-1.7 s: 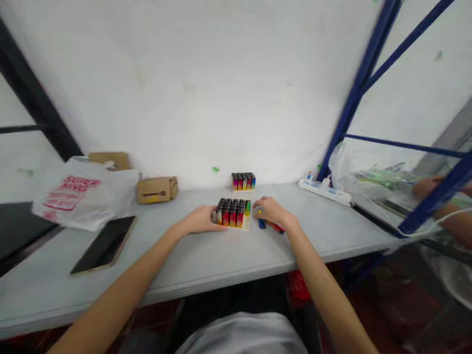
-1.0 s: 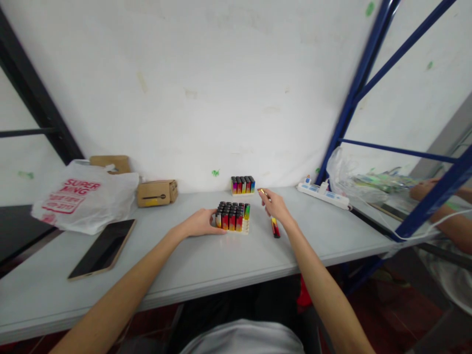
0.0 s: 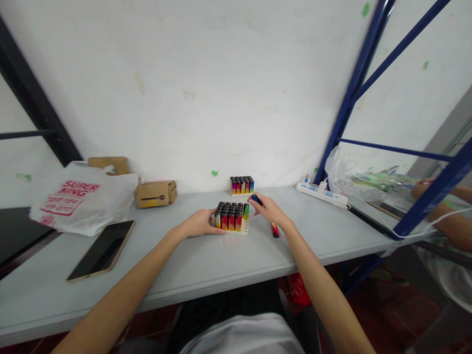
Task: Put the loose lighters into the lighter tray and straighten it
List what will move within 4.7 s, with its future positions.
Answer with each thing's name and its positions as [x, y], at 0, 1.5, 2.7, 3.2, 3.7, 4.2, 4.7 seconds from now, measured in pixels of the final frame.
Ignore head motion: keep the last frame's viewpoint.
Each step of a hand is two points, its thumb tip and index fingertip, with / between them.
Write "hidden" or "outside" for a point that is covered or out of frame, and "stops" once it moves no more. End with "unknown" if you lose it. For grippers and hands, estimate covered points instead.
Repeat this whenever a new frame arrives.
blue and yellow lighter: [257, 200] [259, 202] [253, 208] [247, 213] stops
red and yellow lighter: [274, 230] [274, 230] [274, 230] [274, 230] [274, 230] [276, 227] [266, 201]
right hand: [250, 201]/[250, 205] [253, 202]/[255, 207] [252, 204]/[253, 206] [249, 212]/[249, 208] [246, 213]/[251, 208] [273, 227]/[271, 213] [262, 203]/[262, 192]

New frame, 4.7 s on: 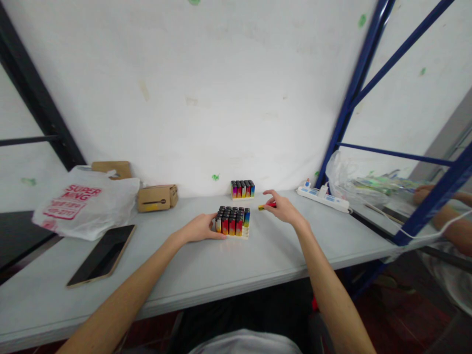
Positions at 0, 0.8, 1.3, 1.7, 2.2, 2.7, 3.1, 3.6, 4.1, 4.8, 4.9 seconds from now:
red and yellow lighter: [267, 206] [264, 192] [262, 196] [260, 198] [250, 218] [247, 222] [246, 223] hidden hidden hidden hidden
tray of mostly red lighters: [232, 222] [232, 222] [232, 222] [232, 222] [232, 222] [232, 222] [231, 221] [243, 200] [244, 199] [234, 217] [234, 217]
tray of multicolored lighters: [243, 190] [243, 190] [243, 190] [243, 190] [243, 190] [243, 190] [243, 190] [243, 190] [242, 186] [231, 197] [231, 198]
left hand: [227, 238]/[220, 225] [227, 238]/[221, 225] [227, 238]/[219, 226] [227, 237]/[221, 225] [228, 237]/[223, 223] [227, 238]/[222, 224] [227, 238]/[221, 225] [243, 212]/[231, 210] [245, 212]/[238, 209] [232, 230]/[224, 227] [232, 231]/[224, 227]
right hand: [264, 207]/[264, 196] [261, 188]/[260, 197] unknown

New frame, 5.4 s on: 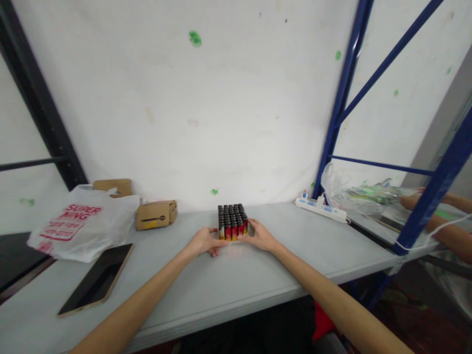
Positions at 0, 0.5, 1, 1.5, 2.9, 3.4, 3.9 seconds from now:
left hand: [230, 244]/[223, 235] [226, 207]/[226, 208] [224, 206]/[226, 209] [213, 207]/[219, 208] [211, 206]/[211, 213] [212, 211]/[211, 217] [209, 214]/[205, 218]
right hand: [240, 235]/[242, 220] [242, 199]/[235, 205] [243, 201]/[236, 205] [256, 199]/[249, 204] [256, 201]/[253, 208] [261, 206]/[263, 212] [264, 207]/[266, 214]

